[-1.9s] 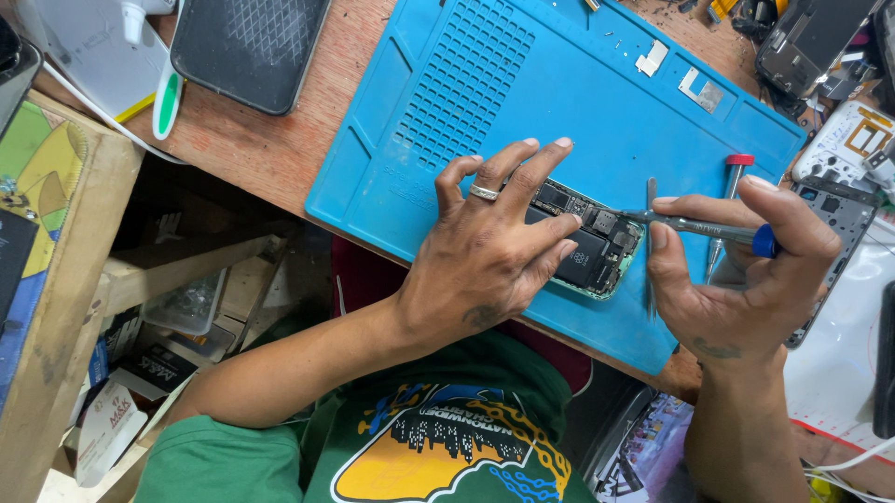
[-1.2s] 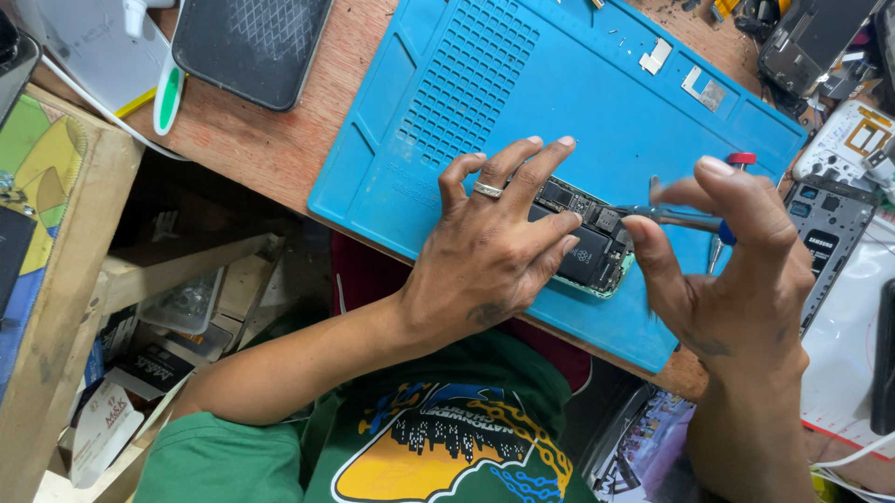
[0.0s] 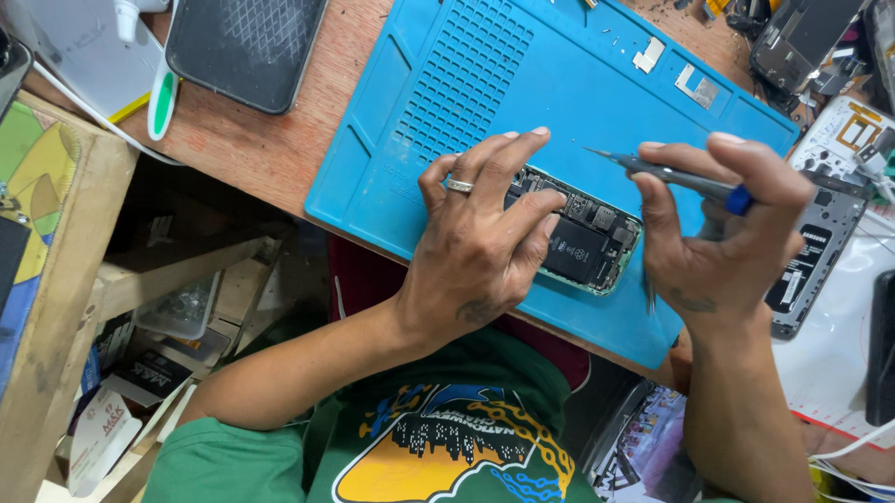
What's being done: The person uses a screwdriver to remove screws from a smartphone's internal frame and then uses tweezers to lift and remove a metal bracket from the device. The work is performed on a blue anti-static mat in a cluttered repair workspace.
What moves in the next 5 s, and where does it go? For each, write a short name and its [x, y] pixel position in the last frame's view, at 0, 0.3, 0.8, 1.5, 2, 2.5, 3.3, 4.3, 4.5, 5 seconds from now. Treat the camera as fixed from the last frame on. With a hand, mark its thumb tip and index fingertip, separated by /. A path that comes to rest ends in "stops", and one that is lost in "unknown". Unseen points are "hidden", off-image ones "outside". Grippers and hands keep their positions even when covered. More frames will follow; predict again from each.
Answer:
precision screwdriver with blue cap: [671, 175] [660, 170] [686, 208] [684, 224] [680, 221] [686, 214] [684, 206] [682, 196] stops
left hand: [549, 229]/[554, 207] [546, 222]/[552, 200] [541, 217]/[547, 183] [537, 215]/[546, 197] stops
right hand: [645, 183]/[728, 156] [629, 179]/[708, 155] [653, 215]/[748, 191] [645, 224]/[750, 181] [645, 225]/[742, 180] [651, 212]/[750, 170] [650, 205]/[746, 165] [663, 188]/[744, 146] stops

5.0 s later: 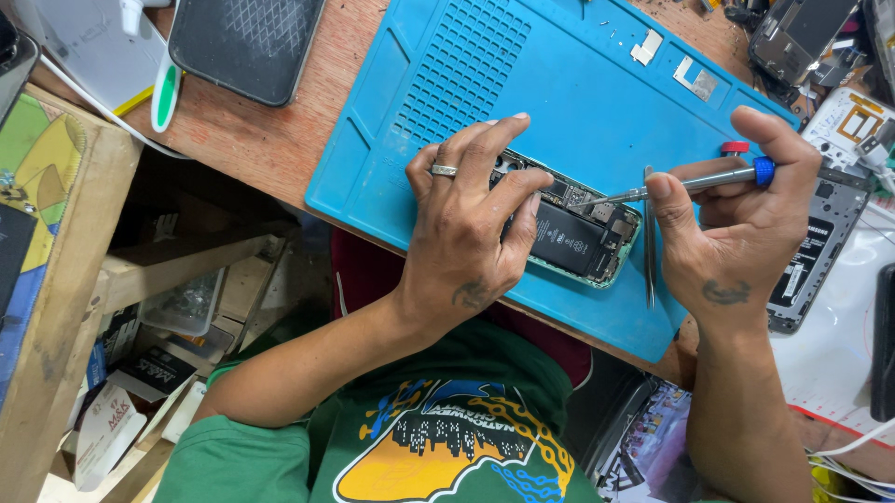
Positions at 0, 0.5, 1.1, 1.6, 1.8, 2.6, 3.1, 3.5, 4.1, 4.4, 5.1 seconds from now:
precision screwdriver with blue cap: [678, 187] [679, 188] [678, 189] [677, 201] [667, 221] [624, 226] [625, 221] [630, 221] [630, 221] [621, 225] [755, 188]
left hand: [532, 206]/[543, 186] [532, 206]/[543, 186] [531, 207]/[543, 185] [530, 207]/[542, 185] [531, 209]/[541, 185] [525, 211]/[537, 184] [524, 209]/[536, 182] [521, 210]/[537, 181] [518, 208]/[537, 180] [517, 208]/[537, 179] [499, 196]/[533, 148]
right hand: [660, 182]/[738, 137] [658, 182]/[741, 137] [659, 184]/[741, 140] [646, 202]/[737, 157] [630, 220]/[726, 182] [593, 234]/[622, 176] [596, 227]/[633, 171] [600, 215]/[648, 175] [601, 220]/[646, 189] [591, 233]/[634, 201] [728, 198]/[793, 196]

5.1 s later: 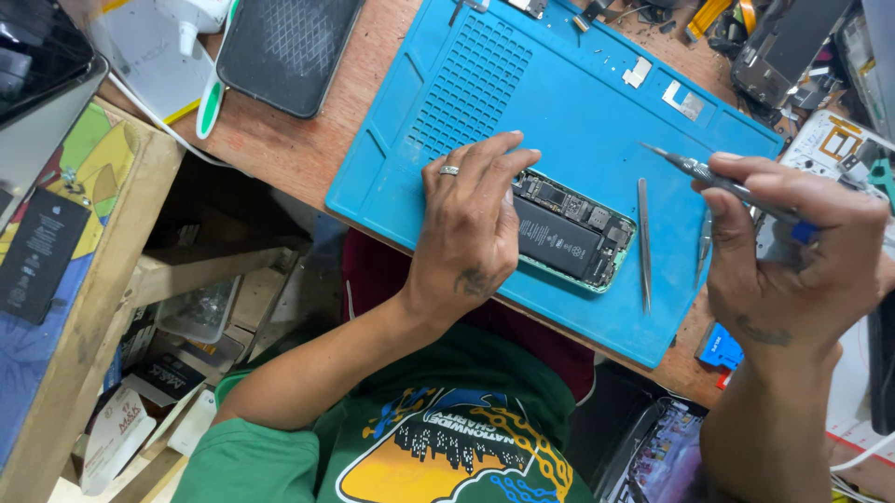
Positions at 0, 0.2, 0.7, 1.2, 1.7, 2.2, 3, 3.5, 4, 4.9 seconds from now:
precision screwdriver with blue cap: [727, 186] [733, 188] [719, 203] [709, 210] [703, 209] [702, 211] [702, 201] [707, 156] stops
left hand: [502, 199]/[532, 155] [505, 192]/[532, 151] [519, 190]/[539, 159] [519, 183]/[541, 161] [518, 96]/[544, 76] outside outside outside outside outside
right hand: [706, 197]/[760, 192] [721, 205]/[759, 216] [703, 209]/[725, 212] [691, 221]/[712, 209] [689, 227]/[716, 221] [680, 227]/[714, 217] [694, 203]/[725, 194] [715, 109]/[721, 90] [706, 109]/[718, 95] [697, 121]/[703, 116]

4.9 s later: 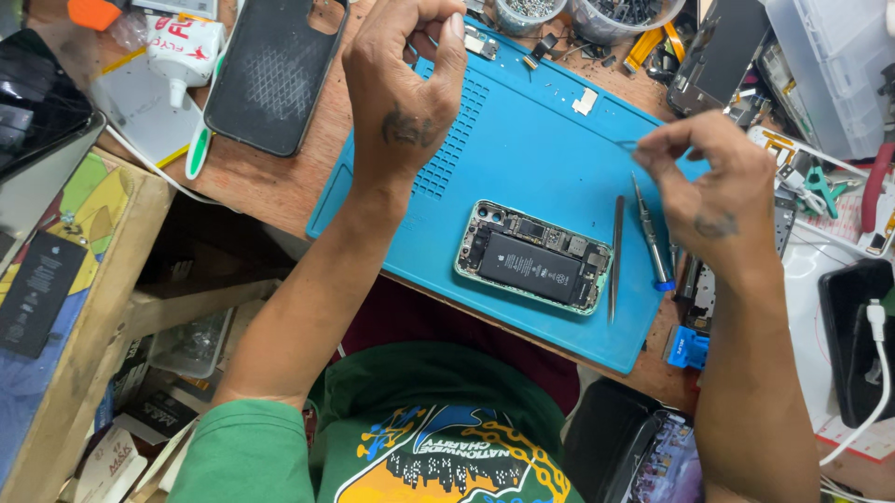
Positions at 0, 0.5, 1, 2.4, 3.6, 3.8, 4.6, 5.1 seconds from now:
U-shaped metal bracket: [632, 145] [539, 237] [538, 237] [554, 249] stops
left hand: [456, 17]/[462, 18] [459, 18]/[468, 20] [459, 24]/[465, 20] [522, 204]/[527, 193] [516, 192]/[526, 183] [516, 191]/[526, 183] [517, 193]/[525, 186] [544, 232]/[534, 195]
right hand: [641, 154]/[644, 149] [550, 238]/[546, 228] [546, 239]/[550, 229] [567, 243]/[567, 234] [558, 236]/[556, 224] [558, 235]/[558, 224] stops

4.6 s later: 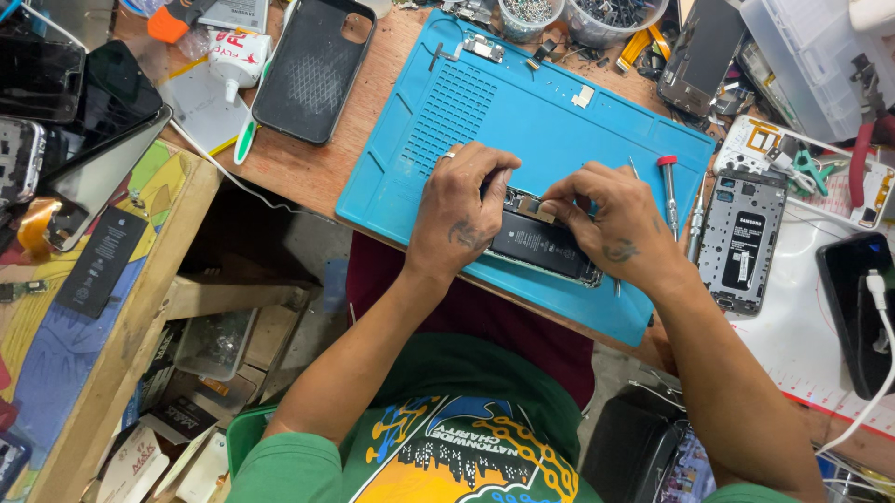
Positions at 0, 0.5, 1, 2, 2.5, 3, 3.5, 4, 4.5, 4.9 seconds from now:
U-shaped metal bracket: [536, 210] [539, 209] [541, 209] [546, 206] [545, 206] [556, 208] [549, 210] stops
left hand: [508, 170]/[515, 167] [533, 206]/[523, 175] [533, 205]/[522, 175] [535, 260]/[543, 223] [530, 256]/[542, 228] [530, 255]/[540, 230] [530, 256]/[539, 233] [527, 250]/[534, 212] [523, 245]/[533, 207] [523, 244]/[533, 204]
right hand: [541, 211]/[548, 203] [542, 209]/[551, 200] [572, 188]/[580, 178] [554, 212]/[560, 200] [554, 214]/[559, 202] [566, 206]/[571, 193] [558, 218]/[563, 207] stops

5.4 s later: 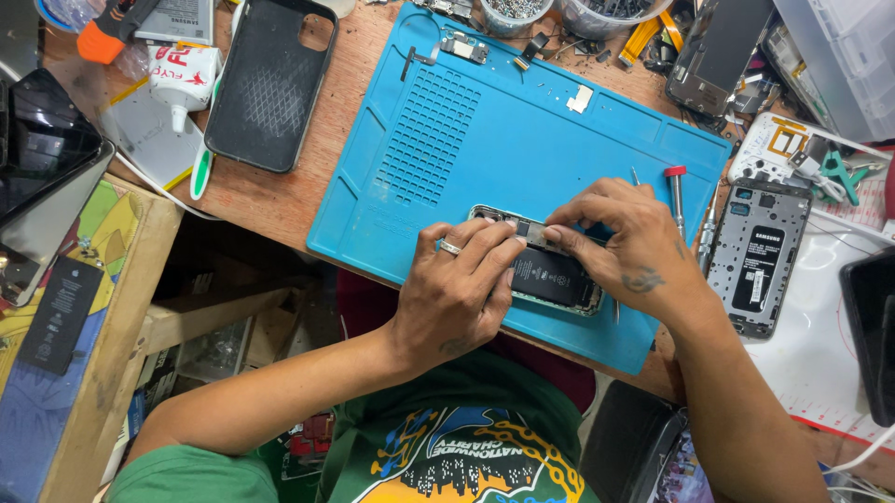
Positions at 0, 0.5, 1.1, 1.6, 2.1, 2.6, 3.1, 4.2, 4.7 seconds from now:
U-shaped metal bracket: [536, 235] [535, 235] [536, 237] [533, 238] [536, 241] [588, 187] [565, 197] [572, 192] [570, 192]
left hand: [505, 273]/[518, 239] [505, 274]/[518, 230] [504, 275]/[517, 231] [503, 265]/[517, 217] [519, 247]/[523, 232] [492, 215]/[497, 197] [482, 215]/[486, 197] [488, 251]/[513, 237] [488, 256]/[515, 250]
right hand: [548, 238]/[554, 226] [546, 241]/[553, 228] [541, 253]/[554, 225] [543, 252]/[548, 224] [548, 248]/[553, 231] [612, 194]/[620, 187] [580, 214]/[599, 191] [580, 199]/[585, 186] [580, 199]/[584, 186]

